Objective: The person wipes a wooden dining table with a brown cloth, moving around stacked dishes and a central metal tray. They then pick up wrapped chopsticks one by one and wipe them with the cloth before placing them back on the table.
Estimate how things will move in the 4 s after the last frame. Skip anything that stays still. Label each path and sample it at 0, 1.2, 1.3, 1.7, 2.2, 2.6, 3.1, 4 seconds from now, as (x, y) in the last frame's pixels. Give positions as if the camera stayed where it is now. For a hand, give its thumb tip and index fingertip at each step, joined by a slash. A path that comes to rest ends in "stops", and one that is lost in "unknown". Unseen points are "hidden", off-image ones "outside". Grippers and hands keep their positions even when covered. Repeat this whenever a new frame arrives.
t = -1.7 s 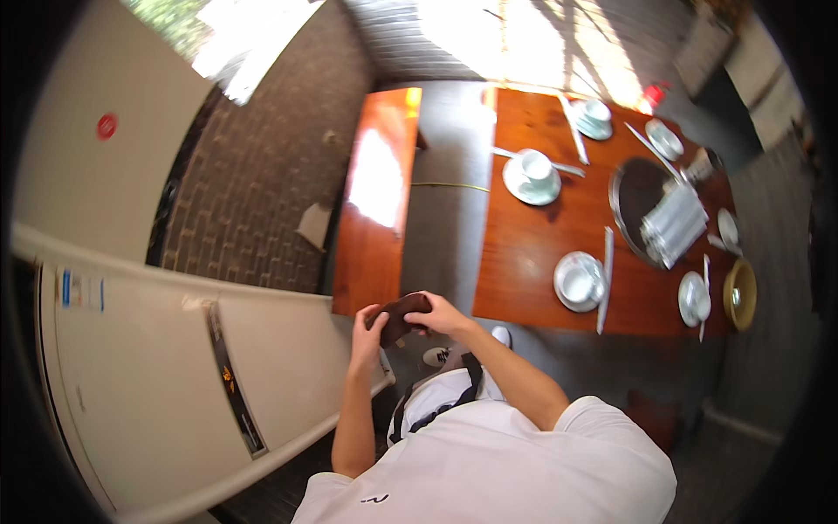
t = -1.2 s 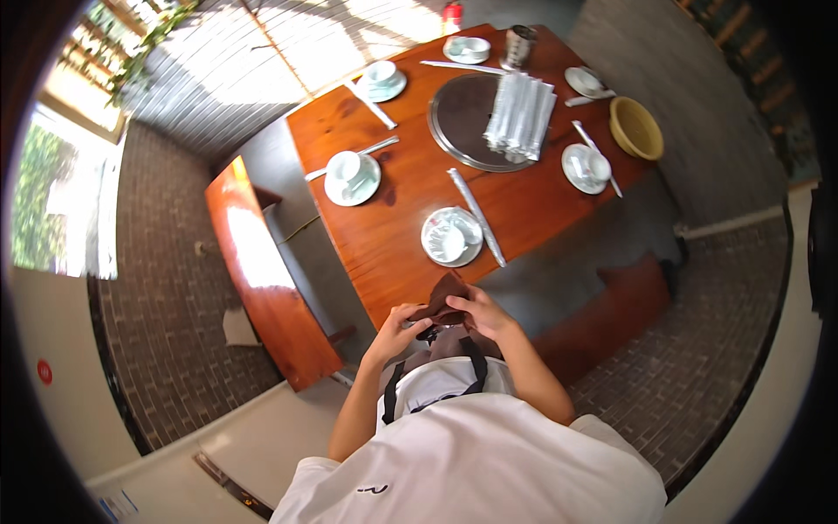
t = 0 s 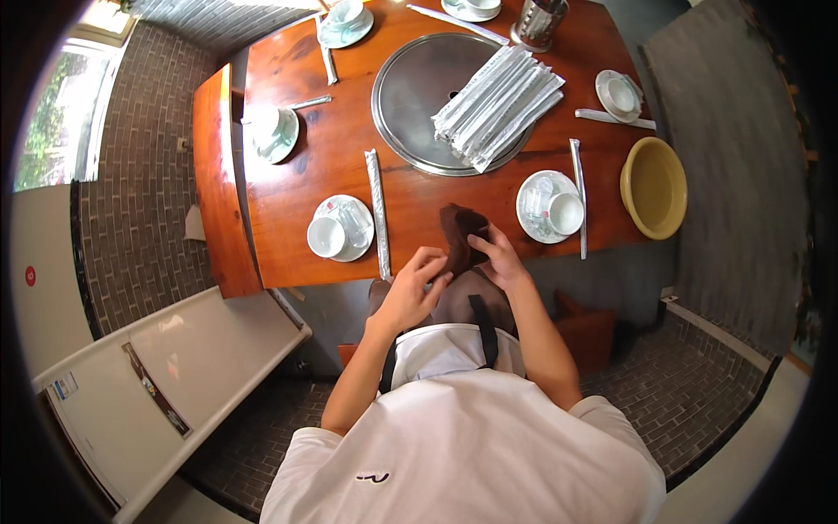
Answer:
brown cloth: (461, 237) (444, 209) (443, 205) (430, 192) (406, 163) (389, 127) (399, 139) (455, 207)
left hand: (446, 274)/(447, 260) (444, 233)/(441, 208) (443, 229)/(440, 204) (435, 219)/(430, 192) (433, 196)/(412, 167) (424, 149)/(396, 122) (431, 162)/(408, 136) (461, 238)/(456, 209)
right hand: (470, 237)/(464, 217) (457, 222)/(450, 197) (455, 219)/(448, 194) (447, 206)/(439, 183) (423, 182)/(417, 158) (400, 134)/(400, 118) (408, 154)/(410, 135) (470, 230)/(472, 203)

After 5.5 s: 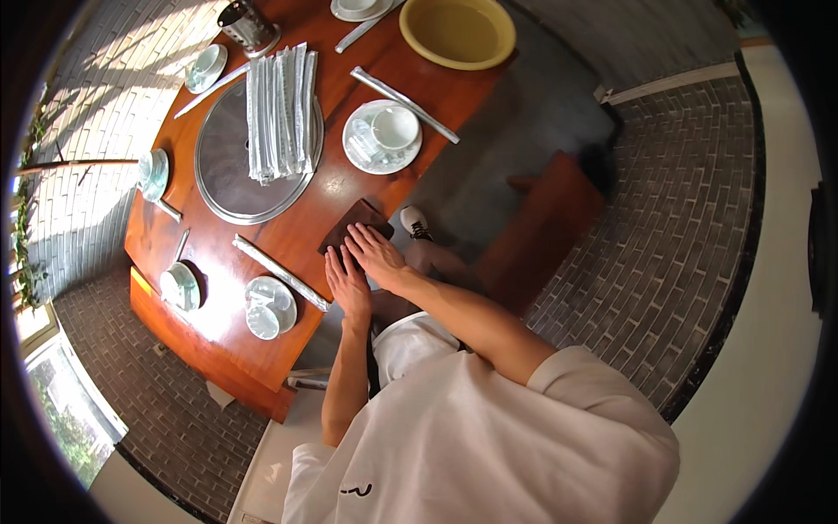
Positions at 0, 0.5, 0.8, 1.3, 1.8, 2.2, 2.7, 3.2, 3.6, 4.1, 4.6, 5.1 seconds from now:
brown cloth: (356, 231) (366, 227) (373, 227) (369, 217) (374, 203) (375, 206) (358, 234) (393, 188) (370, 221) (335, 270) (370, 220) (385, 206)
left hand: (358, 267)/(343, 247) (376, 257)/(359, 240) (390, 250)/(365, 238) (381, 243)/(365, 229) (386, 219)/(372, 201) (381, 227)/(372, 213) (363, 251)/(356, 241) (398, 203)/(394, 192) (376, 237)/(370, 227) (343, 287)/(337, 279) (375, 241)/(370, 230) (389, 225)/(384, 215)
right hand: (363, 259)/(349, 237) (389, 241)/(371, 229) (398, 232)/(378, 224) (394, 223)/(375, 218) (400, 197)/(381, 195) (396, 207)/(379, 207) (381, 230)/(366, 231) (419, 181)/(404, 178) (392, 217)/(377, 215) (356, 268)/(342, 268) (393, 219)/(380, 215) (405, 198)/(392, 200)

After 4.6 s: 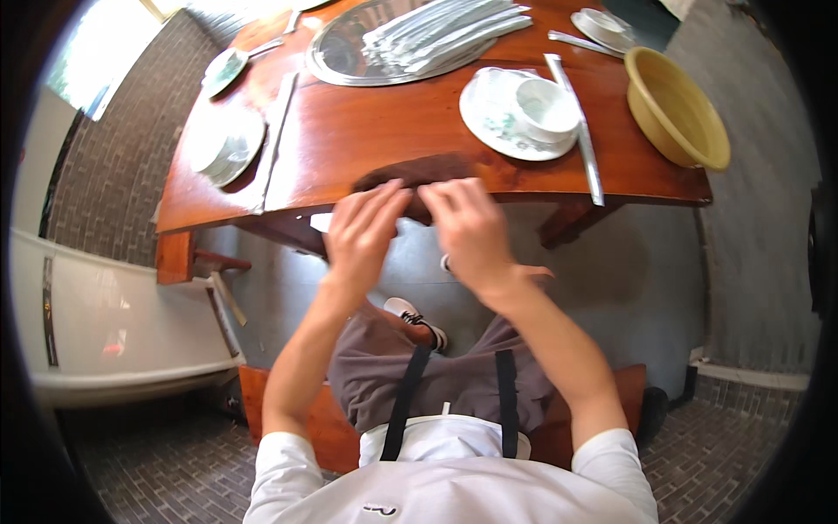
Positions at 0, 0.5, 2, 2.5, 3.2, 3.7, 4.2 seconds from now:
brown cloth: (414, 183) (448, 187) (264, 222) (314, 219) (501, 220) (437, 310) (434, 326)
left hand: (391, 216)/(400, 192) (426, 218)/(435, 191) (270, 241)/(259, 220) (312, 243)/(307, 217) (493, 248)/(505, 218) (406, 279)/(414, 266) (410, 361)/(423, 307)
right hand: (439, 216)/(430, 191) (478, 211)/(463, 189) (276, 244)/(263, 229) (330, 245)/(318, 232) (511, 254)/(512, 238) (469, 289)/(462, 267) (458, 342)/(454, 288)

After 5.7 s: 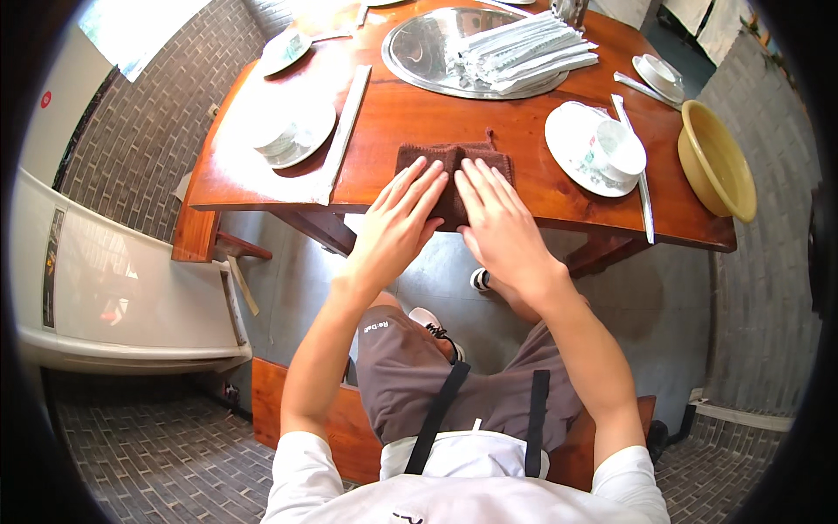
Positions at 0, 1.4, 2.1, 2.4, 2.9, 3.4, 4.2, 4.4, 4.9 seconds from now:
brown cloth: (453, 178) (506, 190) (531, 192) (470, 187) (411, 188) (458, 177) (456, 198) stops
left hand: (435, 221)/(444, 176) (486, 228)/(503, 189) (512, 232)/(528, 191) (453, 227)/(462, 185) (380, 225)/(396, 187) (435, 215)/(452, 174) (435, 234)/(451, 197) (430, 225)/(446, 193) (431, 224)/(442, 193)
right hand: (469, 217)/(465, 173) (532, 230)/(525, 188) (555, 231)/(546, 194) (493, 223)/(481, 186) (435, 213)/(421, 185) (484, 203)/(475, 171) (479, 244)/(477, 203) (483, 216)/(489, 179) (489, 183)/(491, 169)

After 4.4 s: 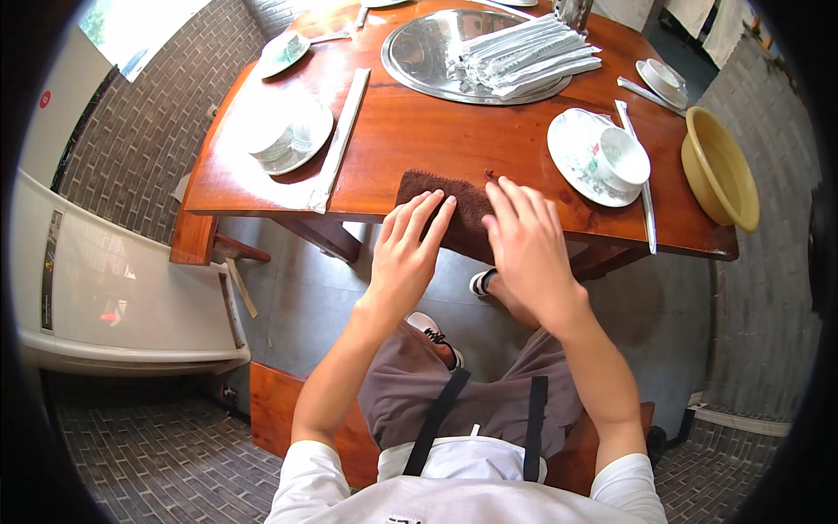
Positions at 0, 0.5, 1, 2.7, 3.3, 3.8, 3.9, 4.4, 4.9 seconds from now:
brown cloth: (460, 210) (459, 208) (456, 194) (462, 175) (457, 121) (470, 181) (470, 189) (445, 189) (425, 141)
left hand: (431, 233)/(448, 201) (432, 232)/(444, 200) (440, 233)/(456, 196) (458, 201)/(455, 162) unknown
right hand: (486, 224)/(492, 187) (492, 191)/(495, 177) (478, 226)/(473, 187) (479, 201)/(475, 161) (467, 145)/(470, 111) (482, 212)/(483, 172) (483, 224)/(483, 182) (456, 215)/(454, 176) (429, 160)/(431, 123)

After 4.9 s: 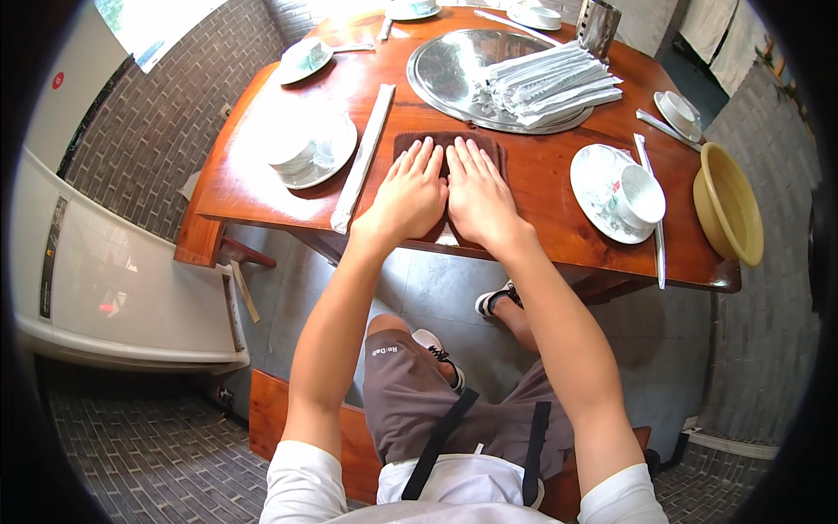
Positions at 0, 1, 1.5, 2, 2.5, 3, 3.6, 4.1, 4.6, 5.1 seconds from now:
brown cloth: (448, 165) (454, 161) (480, 209) (522, 225) (511, 162) (510, 163) (508, 207) (509, 220) (509, 214) (509, 206)
wrapped pair of chopsticks: hidden hidden hidden hidden hidden hidden (540, 56) (533, 53) (548, 55) (484, 148)
left hand: (439, 184)/(435, 150) (448, 177)/(446, 143) (472, 233)/(471, 194) (524, 251)/(522, 210) (508, 190)/(510, 147) (511, 190)/(506, 147) (492, 217)/(490, 184) (522, 108)/(507, 95) (494, 99)/(486, 98) (411, 212)/(409, 217)
right hand: (452, 185)/(455, 148) (456, 181)/(465, 146) (486, 239)/(495, 199) (532, 250)/(540, 214) (520, 179)/(524, 152) (521, 173)/(521, 154) (495, 250)/(505, 198) (477, 267)/(497, 210) (466, 260)/(485, 205) (504, 231)/(506, 202)

